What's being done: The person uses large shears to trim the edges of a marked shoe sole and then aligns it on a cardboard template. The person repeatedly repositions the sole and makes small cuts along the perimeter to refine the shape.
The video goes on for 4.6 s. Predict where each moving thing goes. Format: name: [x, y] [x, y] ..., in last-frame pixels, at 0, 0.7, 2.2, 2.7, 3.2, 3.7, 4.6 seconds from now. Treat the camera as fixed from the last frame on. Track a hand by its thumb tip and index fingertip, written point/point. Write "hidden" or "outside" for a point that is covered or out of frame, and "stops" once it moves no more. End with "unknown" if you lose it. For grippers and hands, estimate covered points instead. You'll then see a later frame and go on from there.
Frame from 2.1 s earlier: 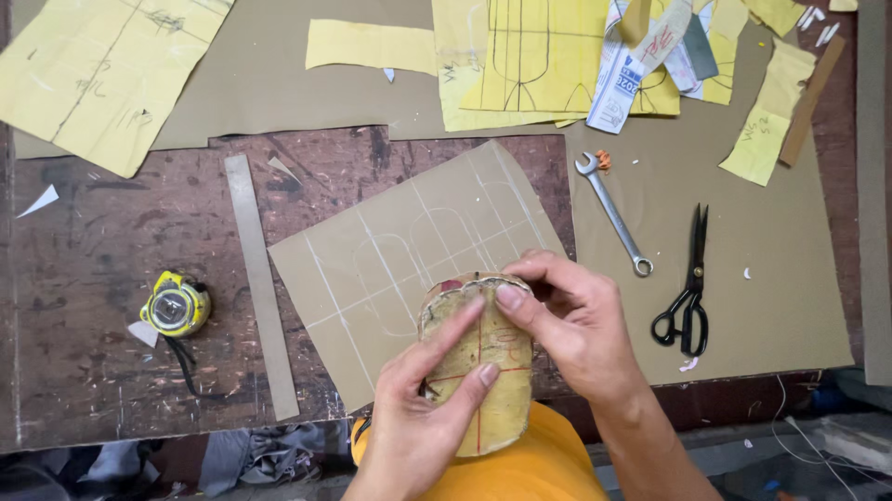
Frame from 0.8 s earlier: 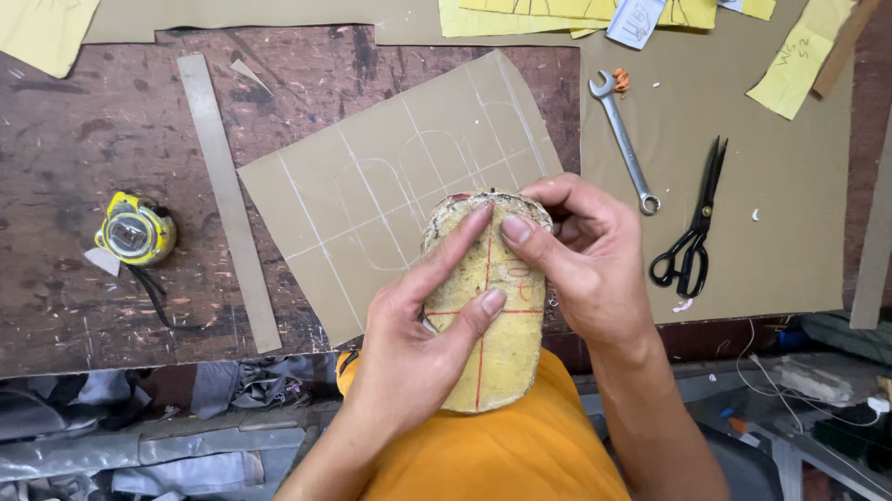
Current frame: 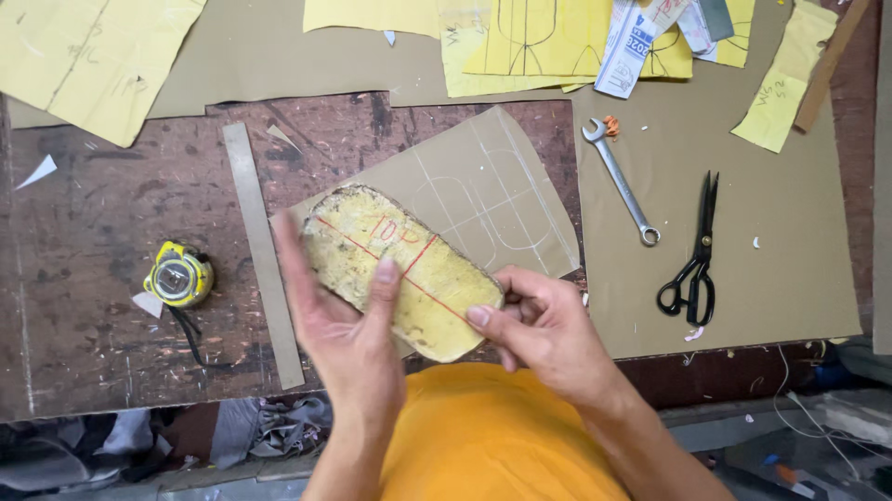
yellow sole-shaped pattern with red cross lines: [401, 273] [455, 346] [452, 336] [446, 338] [458, 343] [515, 327] [470, 313]
left hand: [391, 264]/[285, 214] [458, 330]/[450, 300] [454, 298]/[438, 287] [440, 287]/[428, 275] [443, 296]/[433, 288] [499, 339]/[500, 331] [434, 322]/[459, 310]
right hand: [473, 315]/[467, 310] [495, 334]/[495, 327] [683, 293]/[724, 273] [683, 293]/[707, 291] [506, 327]/[494, 301] [567, 285]/[544, 254] [527, 339]/[528, 322]

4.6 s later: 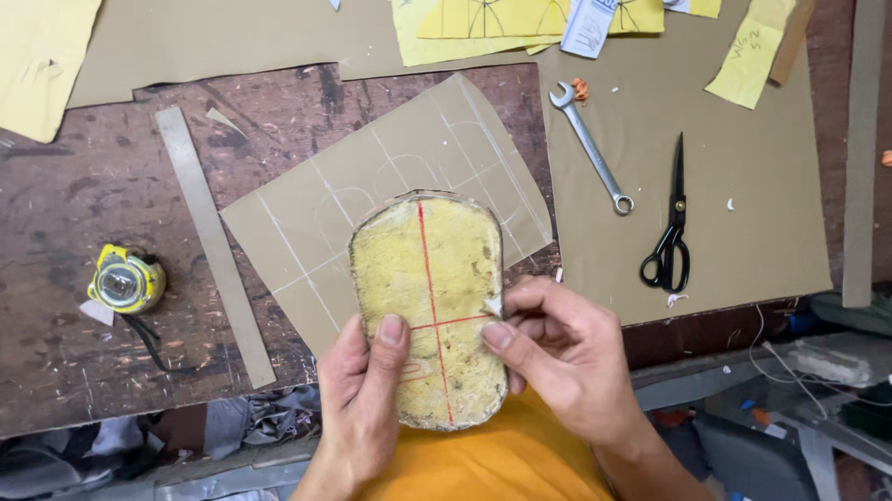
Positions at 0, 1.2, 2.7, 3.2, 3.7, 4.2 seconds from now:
left hand: [392, 325]/[422, 306] [460, 340]/[427, 257] [465, 330]/[424, 251] stops
right hand: [494, 336]/[495, 317] [492, 334]/[486, 328] [505, 345]/[505, 334] stops

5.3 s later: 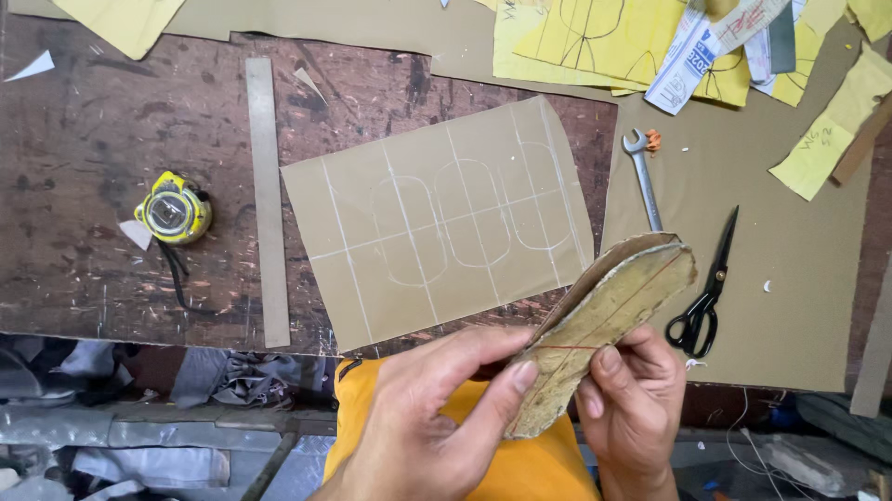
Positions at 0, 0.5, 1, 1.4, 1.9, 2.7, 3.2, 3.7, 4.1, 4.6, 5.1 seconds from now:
yellow sole-shaped pattern with red cross lines: [592, 334] [582, 332] [528, 350] [530, 350] [505, 356] [478, 352] [469, 335] [463, 335] [458, 337] [461, 336] [460, 344]
large black shears: [715, 287] [715, 287] [715, 287] [715, 287] [721, 283] [665, 324] [570, 379] [565, 386] [575, 385] [567, 385] [569, 390]
left hand: [525, 374]/[521, 337] [515, 357]/[514, 325] [552, 374]/[562, 295] [544, 360]/[552, 288] [512, 360]/[518, 285] [488, 357]/[522, 293] [480, 349]/[517, 278] [475, 349]/[514, 278] [468, 352]/[513, 284] [468, 350]/[513, 285] [469, 361]/[512, 288]
right hand: [610, 350]/[605, 332] [606, 347]/[602, 332] [570, 373]/[565, 358] [572, 368]/[569, 355] [692, 310]/[735, 297] [707, 415]/[652, 388] [626, 470]/[605, 404] [625, 470]/[590, 424] [638, 472]/[599, 422] [630, 477]/[612, 410] [628, 465]/[623, 417]

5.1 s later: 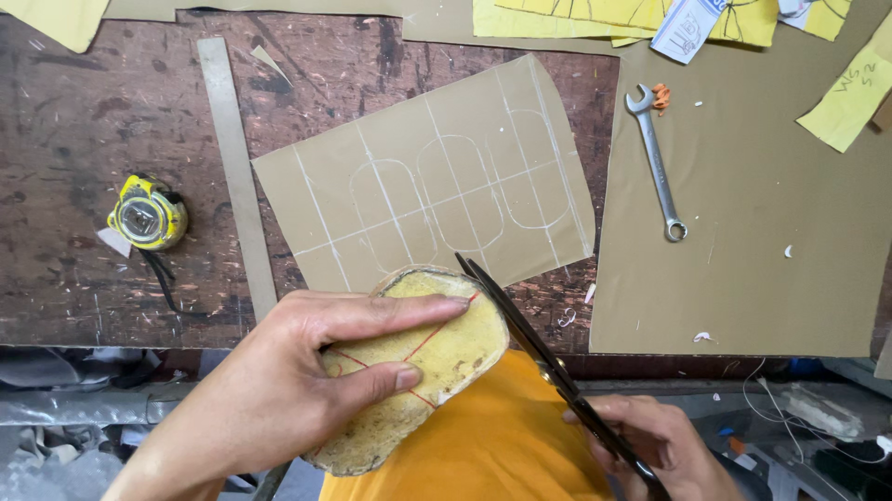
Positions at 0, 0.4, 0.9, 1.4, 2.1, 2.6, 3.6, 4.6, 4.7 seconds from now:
yellow sole-shaped pattern with red cross lines: [401, 367] [403, 366] [404, 367] [396, 375] [395, 376] [400, 378] [397, 380] [402, 399] [404, 397]
large black shears: [555, 372] [553, 370] [560, 374] [558, 372] [556, 374] [556, 376] [560, 383] [574, 391] [571, 390]
left hand: [415, 384]/[466, 297] [415, 383]/[466, 303] [417, 384]/[469, 303] [413, 390]/[469, 318] [410, 393]/[470, 318] [412, 396]/[474, 329] [410, 398]/[472, 336] [422, 420]/[484, 359] [422, 415]/[488, 355]
right hand: [614, 449]/[612, 404] [621, 469]/[588, 403] [617, 460]/[599, 408] [632, 475]/[613, 394] [632, 477]/[615, 399] [625, 450]/[603, 396] [646, 462]/[610, 406] [668, 457]/[628, 407] [671, 464]/[622, 407]

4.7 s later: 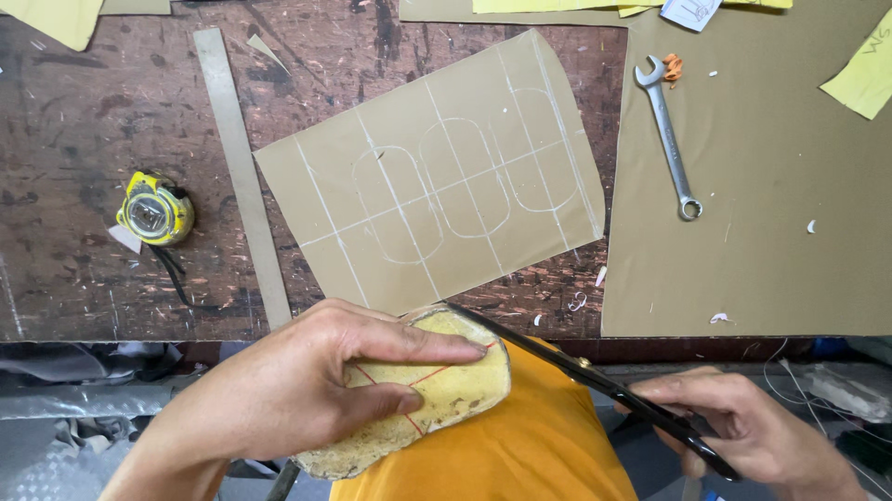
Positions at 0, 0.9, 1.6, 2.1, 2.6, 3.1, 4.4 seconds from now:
yellow sole-shaped pattern with red cross lines: [403, 391] [395, 417] [405, 428] [413, 402] [444, 345] [479, 339] [479, 283]
large black shears: [584, 374] [617, 374] [627, 374] [661, 235] [622, 243] [682, 310] [682, 310]
left hand: [422, 409]/[489, 347] [403, 429]/[490, 388] [404, 436]/[492, 408] [431, 420]/[491, 349] [459, 338]/[432, 237] [492, 339]/[468, 242] [485, 383]/[471, 260]
right hand: [688, 449]/[637, 391] [754, 437]/[676, 378] [763, 437]/[684, 371] [713, 330]/[699, 290] [596, 289]/[621, 265] [583, 284]/[567, 262] [559, 195]/[550, 198]

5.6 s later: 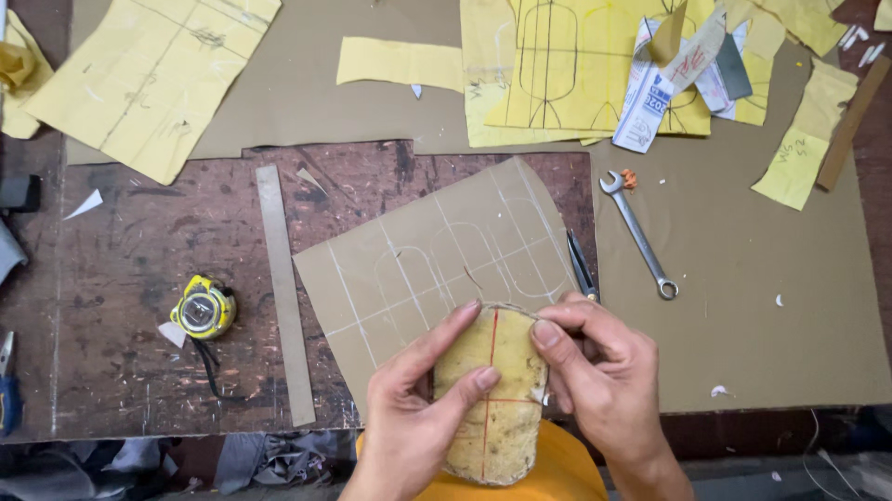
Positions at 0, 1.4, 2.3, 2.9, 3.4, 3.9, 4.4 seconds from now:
yellow sole-shaped pattern with red cross lines: [489, 395] [486, 388] [428, 335] [474, 428] [485, 341] [486, 326] [482, 327]
left hand: [493, 377]/[474, 310] [497, 375]/[479, 312] [413, 319]/[359, 278] [487, 431]/[512, 406] [484, 322]/[477, 293] [477, 320]/[479, 289] [472, 313]/[474, 282]
right hand: [543, 328]/[534, 325] [541, 337]/[532, 332] [495, 369]/[488, 370] [520, 404]/[518, 396] [529, 299]/[519, 300] [528, 280]/[519, 288] [522, 277]/[516, 276]

